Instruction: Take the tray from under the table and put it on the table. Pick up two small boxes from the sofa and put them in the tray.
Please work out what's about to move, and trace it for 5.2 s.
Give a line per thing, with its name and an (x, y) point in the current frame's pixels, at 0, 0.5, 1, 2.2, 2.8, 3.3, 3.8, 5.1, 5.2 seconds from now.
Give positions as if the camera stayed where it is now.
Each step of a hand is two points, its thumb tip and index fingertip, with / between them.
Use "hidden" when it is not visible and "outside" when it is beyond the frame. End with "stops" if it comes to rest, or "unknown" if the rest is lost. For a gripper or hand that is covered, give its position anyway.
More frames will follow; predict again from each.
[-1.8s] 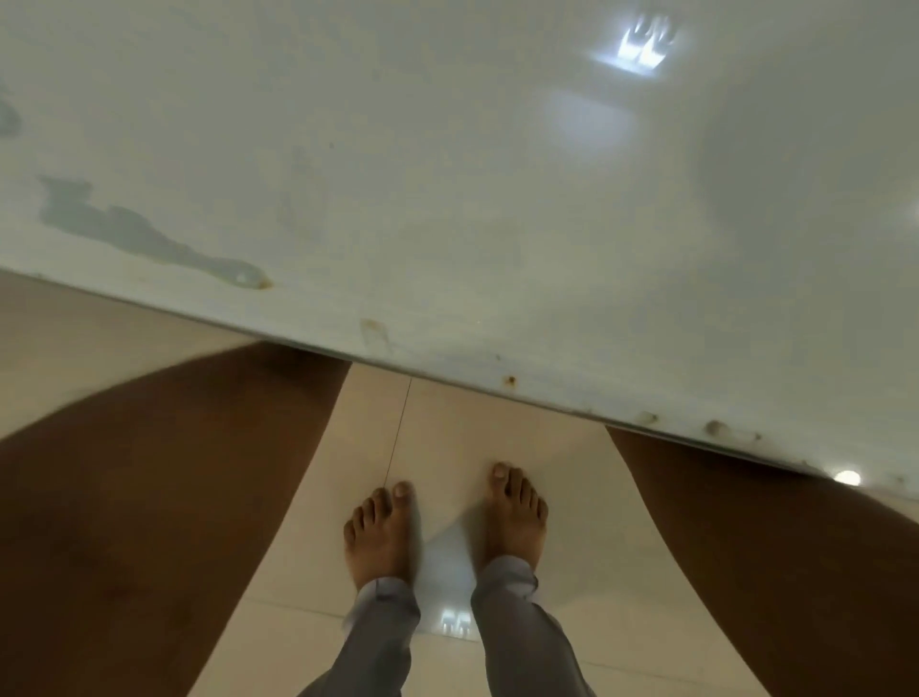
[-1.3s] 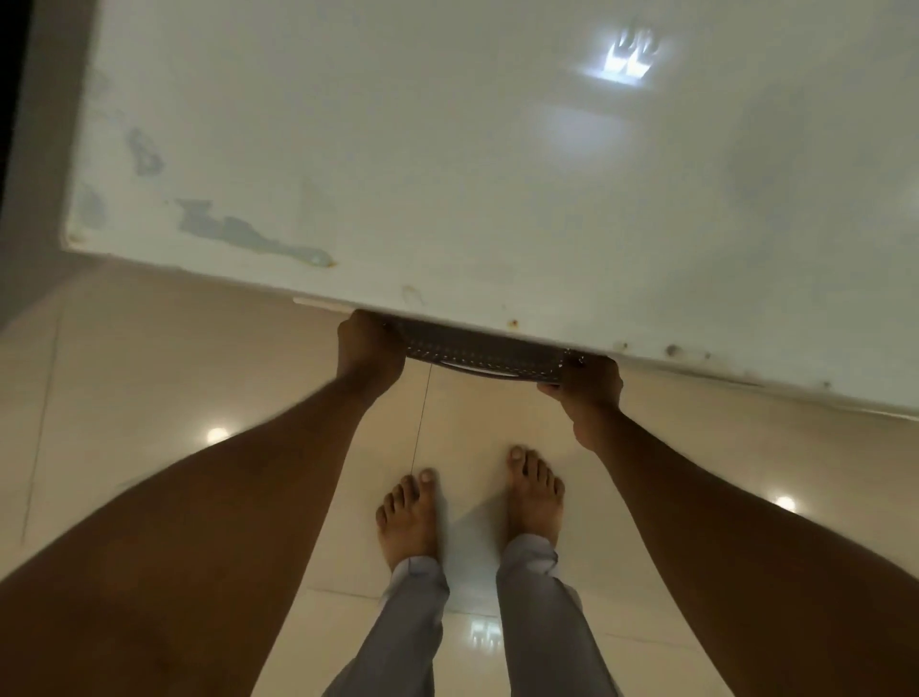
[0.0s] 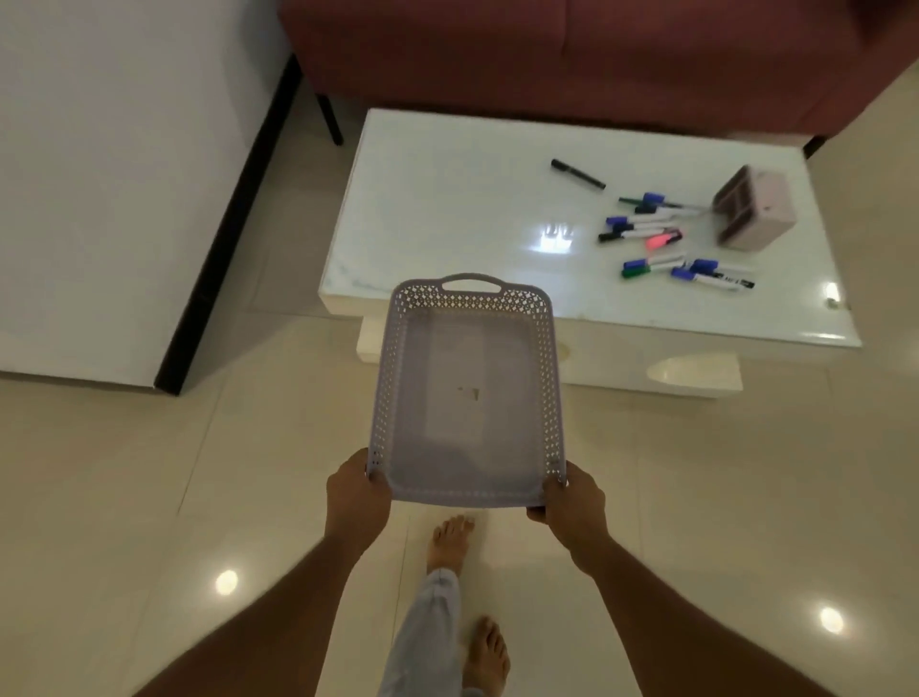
gray perforated plastic tray: (468, 392) (441, 203) (449, 176) stops
left hand: (372, 474)/(388, 466) (361, 259)/(373, 261) (383, 217)/(393, 218) (498, 242)/(493, 224) (115, 78)/(135, 65) outside outside outside outside
right hand: (551, 475)/(536, 483) (508, 265)/(499, 271) (497, 228)/(491, 228) (587, 231)/(601, 219) (384, 107)/(426, 97) (296, 43)/(338, 36) outside outside outside

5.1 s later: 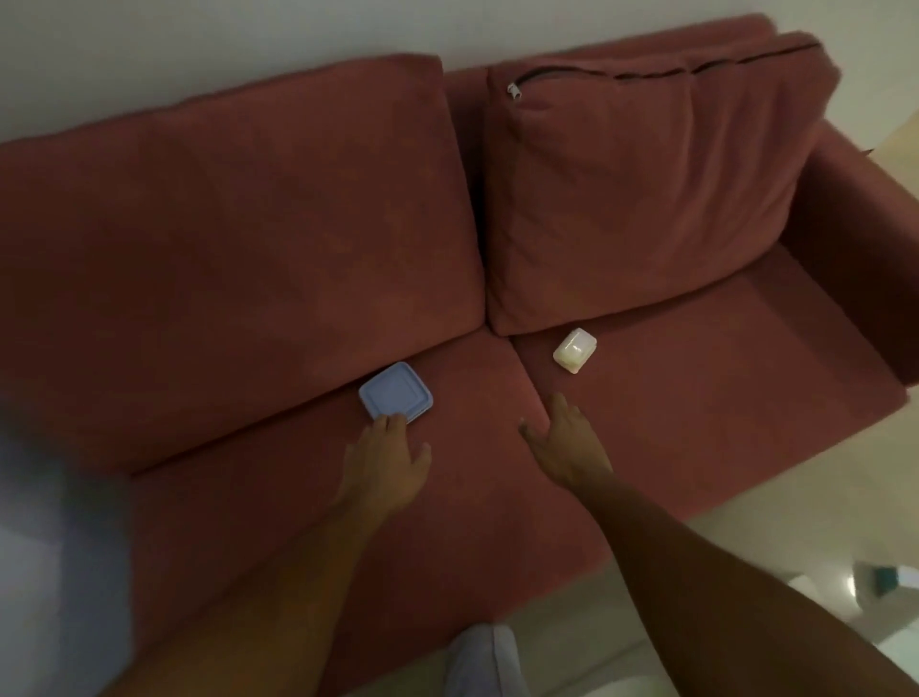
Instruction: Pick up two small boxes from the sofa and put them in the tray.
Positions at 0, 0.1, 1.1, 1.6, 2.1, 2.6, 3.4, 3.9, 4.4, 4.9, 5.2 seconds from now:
square blue-lidded box: (395, 394) (395, 394) (413, 389) (428, 429) outside outside hidden hidden outside outside outside
small pink-lidded box: (574, 349) (574, 349) (527, 366) (509, 440) outside outside outside hidden outside outside outside
left hand: (427, 440)/(406, 421) (441, 427)/(419, 419) (431, 393)/(417, 403) (437, 450)/(425, 438) outside outside unknown
right hand: (522, 420)/(545, 404) (540, 395)/(561, 387) (513, 377)/(546, 372) (497, 458)/(519, 441) outside outside unknown

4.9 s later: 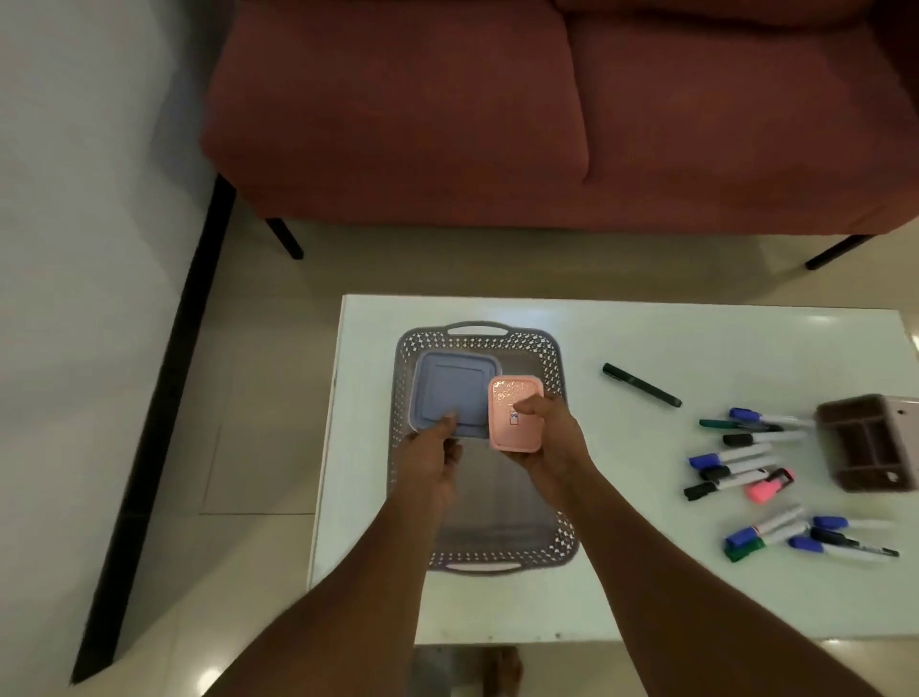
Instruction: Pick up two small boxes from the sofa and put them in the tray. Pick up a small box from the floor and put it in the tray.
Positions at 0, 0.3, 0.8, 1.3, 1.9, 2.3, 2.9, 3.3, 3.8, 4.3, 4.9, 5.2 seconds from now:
square blue-lidded box: (454, 392) (445, 381) stops
small pink-lidded box: (515, 412) (502, 396) (503, 370) (509, 368) (499, 369) stops
left hand: (462, 417)/(451, 416) (453, 396)/(437, 394) (446, 394)/(432, 395) (449, 397)/(435, 395) (481, 439)/(477, 443) (593, 490)/(596, 475) (862, 571)/(869, 557) (914, 556)/(916, 543) outside outside outside (894, 430)/(866, 444)
right hand: (514, 412)/(518, 395) (501, 397)/(500, 380) (506, 365)/(511, 358) (508, 380)/(520, 363) (520, 424)/(526, 411) (624, 490)/(622, 462) outside/(913, 554) outside outside outside outside outside/(911, 411)

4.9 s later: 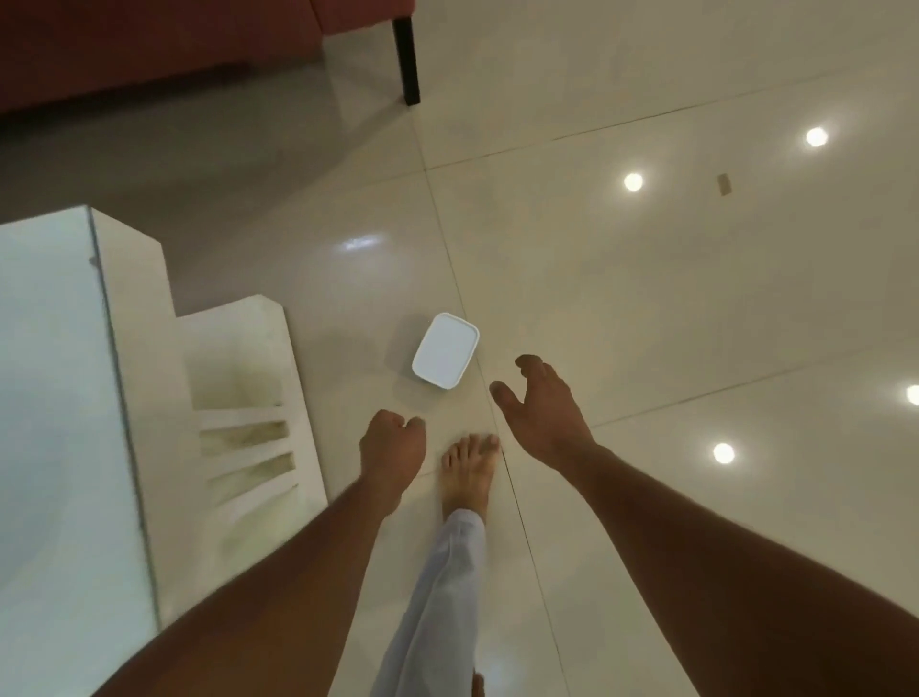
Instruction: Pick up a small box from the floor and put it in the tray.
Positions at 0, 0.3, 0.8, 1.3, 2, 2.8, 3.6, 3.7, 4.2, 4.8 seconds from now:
teal box with white lid: (445, 351) (445, 349) (453, 369) (511, 600) hidden outside outside outside outside outside
left hand: (415, 420)/(411, 428) (427, 361)/(421, 381) (410, 363)/(438, 378) (370, 669)/(452, 630) unknown
right hand: (497, 382)/(519, 359) (462, 334)/(480, 315) (464, 351)/(471, 338) (558, 606)/(573, 564) unknown

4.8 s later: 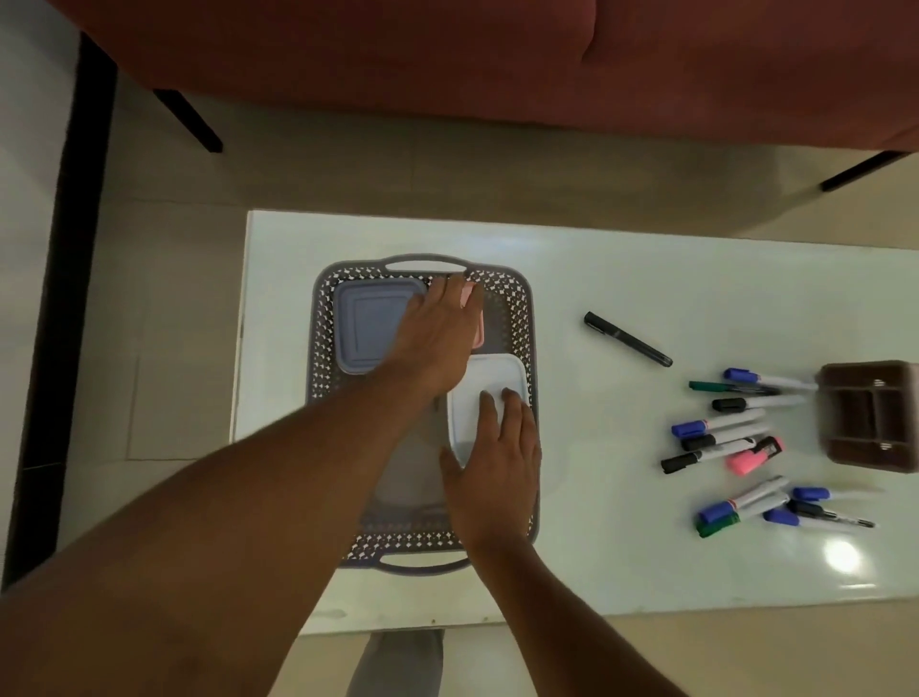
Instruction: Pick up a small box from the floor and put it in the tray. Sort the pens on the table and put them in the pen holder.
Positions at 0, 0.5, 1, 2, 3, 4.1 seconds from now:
small pink-lidded box: (468, 316) (439, 319) (423, 401) (382, 384) (374, 379) hidden
teal box with white lid: (487, 408) (488, 398) (473, 320) (472, 317) (466, 310) (472, 303)
pink compartmented pen holder: (869, 415) (869, 415) (869, 415) (869, 415) (869, 415) (903, 412)
left hand: (447, 349)/(473, 280) (426, 362)/(441, 274) (388, 433)/(431, 362) (351, 390)/(335, 324) (381, 426)/(385, 362) (887, 433)/(880, 382)
right hand: (444, 446)/(488, 397) (454, 451)/(489, 390) (451, 397)/(463, 356) (369, 435)/(364, 405) (445, 387)/(464, 324) (891, 456)/outside

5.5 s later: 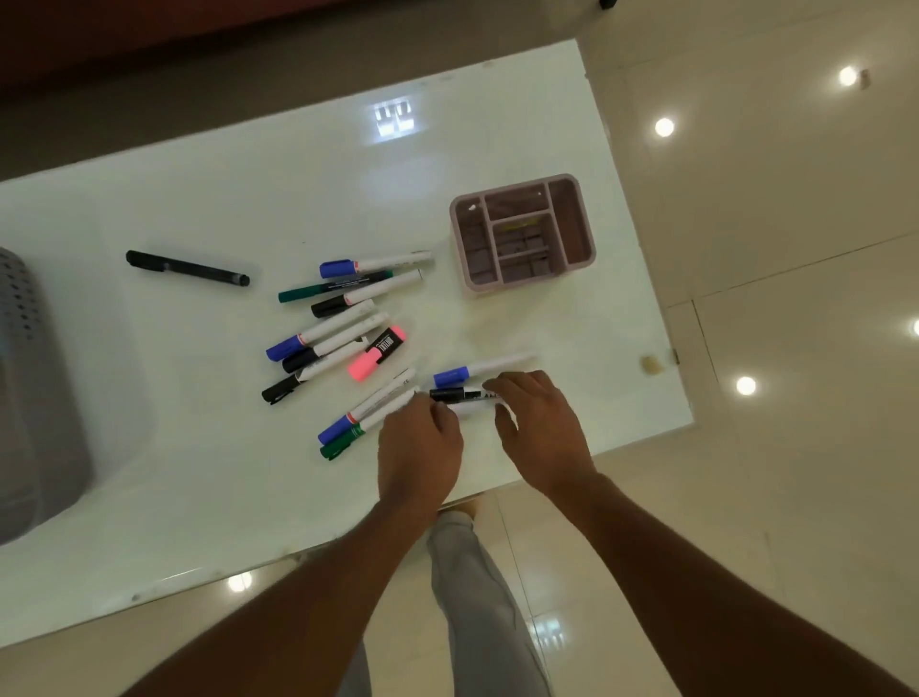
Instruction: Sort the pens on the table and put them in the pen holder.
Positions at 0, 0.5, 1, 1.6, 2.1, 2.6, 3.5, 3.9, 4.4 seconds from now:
blue-capped white marker: (481, 368) (466, 373) (469, 362) (464, 112) (466, 178) (453, 188) stops
pair of blue and black markers: (468, 401) (452, 400) (459, 389) (435, 214) (450, 207) (463, 216) (469, 209) stops
bunch of green, black and blue pens: (359, 283) (359, 283) (359, 283) (359, 283) (359, 283) (359, 283) (359, 283) (340, 284) (347, 266)
left hand: (438, 398)/(441, 423) (465, 391)/(473, 416) (483, 394)/(487, 392) (469, 199)/(461, 226) (473, 194)/(476, 223) (481, 208)/(477, 221) (460, 290)/(436, 275) (321, 342)/(308, 324) (325, 330)/(305, 301)
right hand: (506, 410)/(488, 386) (486, 388)/(473, 374) (480, 378)/(476, 369) (463, 132)/(465, 103) (490, 192)/(472, 165) (511, 198)/(470, 158) (502, 236)/(487, 222) (384, 294)/(345, 276) (396, 289)/(384, 263)

